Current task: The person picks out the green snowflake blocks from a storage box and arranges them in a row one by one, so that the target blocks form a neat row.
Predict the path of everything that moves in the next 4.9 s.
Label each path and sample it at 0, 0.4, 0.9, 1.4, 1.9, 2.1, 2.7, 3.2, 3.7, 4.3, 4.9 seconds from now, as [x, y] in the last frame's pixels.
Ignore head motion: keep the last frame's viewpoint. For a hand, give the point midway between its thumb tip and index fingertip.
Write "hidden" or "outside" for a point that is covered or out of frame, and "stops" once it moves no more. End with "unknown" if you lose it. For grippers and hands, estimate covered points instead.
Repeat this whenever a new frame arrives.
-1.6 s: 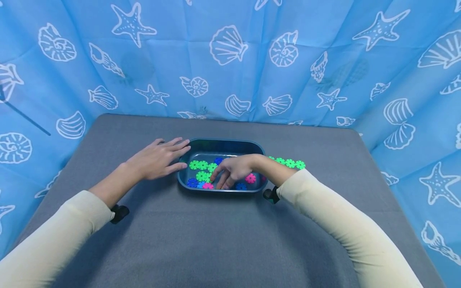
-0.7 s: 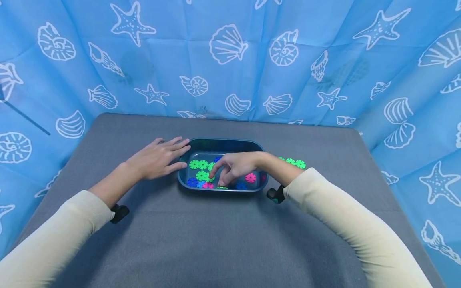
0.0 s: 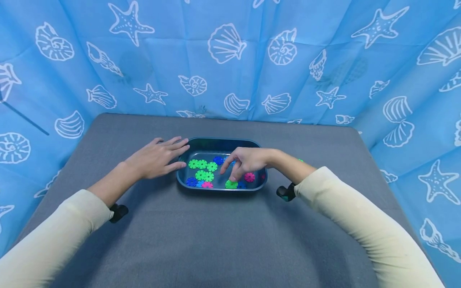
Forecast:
green snowflake block: [231, 184] [251, 175] [284, 164] [308, 164] stops
right hand: [230, 176] [250, 165] [286, 155] [315, 159] [318, 161] [318, 161] [317, 160] [299, 143] [265, 137] [229, 155] [213, 171]

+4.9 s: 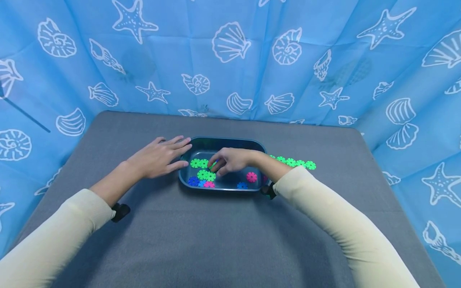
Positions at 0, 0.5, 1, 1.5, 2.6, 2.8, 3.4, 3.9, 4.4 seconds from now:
green snowflake block: [211, 177] [213, 183] [217, 187] hidden [230, 181] [241, 173] [285, 160] [314, 162] [323, 165]
right hand: [216, 171] [218, 175] [217, 181] [215, 183] [231, 173] [243, 166] [288, 152] [318, 155] [329, 161]

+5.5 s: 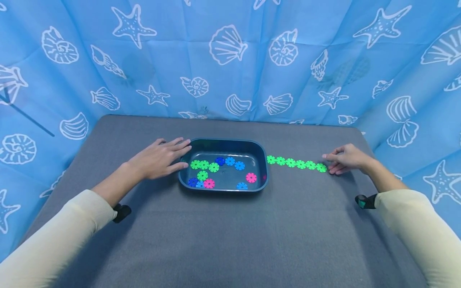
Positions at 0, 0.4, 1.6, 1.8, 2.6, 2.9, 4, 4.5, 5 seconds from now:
green snowflake block: [214, 167] [214, 167] [214, 167] [214, 167] [213, 174] [216, 179] hidden hidden [222, 189]
right hand: [329, 157] [303, 141] [221, 155] [220, 158] [214, 167] [216, 171] [218, 184] [216, 180] [220, 181]

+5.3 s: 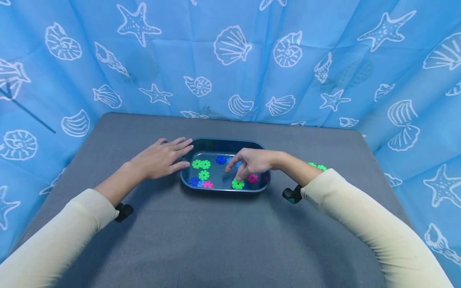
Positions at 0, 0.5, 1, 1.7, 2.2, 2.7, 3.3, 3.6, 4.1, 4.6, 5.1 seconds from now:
green snowflake block: [238, 184] [268, 169] [297, 166] [333, 167] [333, 170] stops
right hand: [235, 176] [267, 159] [300, 156] [342, 162] [342, 167] [324, 150] [271, 141] [250, 145] [227, 157] [218, 162] [208, 166]

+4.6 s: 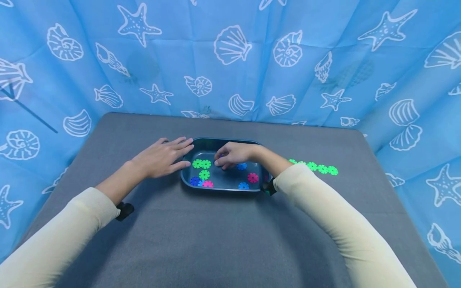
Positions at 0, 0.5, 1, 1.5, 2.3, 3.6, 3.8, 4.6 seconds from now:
green snowflake block: [204, 175] [204, 175] [201, 178] [200, 182] hidden [244, 167] [259, 160] [328, 158]
right hand: [219, 162] [209, 165] [202, 170] [202, 173] [202, 182] [245, 159] [263, 151] [337, 154]

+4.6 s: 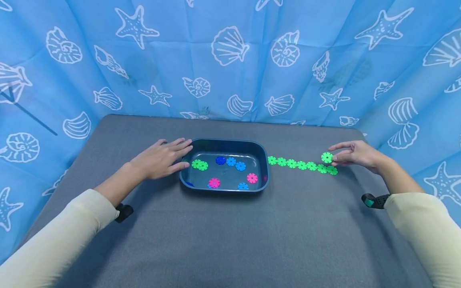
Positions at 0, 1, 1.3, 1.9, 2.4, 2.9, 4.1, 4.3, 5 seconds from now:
green snowflake block: [327, 158] [344, 173] stops
green snowflake block: [203, 166] [203, 166] [203, 166] [203, 166] [203, 166] [203, 166] [198, 167] [194, 170] [194, 181]
right hand: [336, 153] [355, 169] [352, 159] [311, 135] [264, 129] [227, 140] [201, 159] [200, 163] [200, 172]

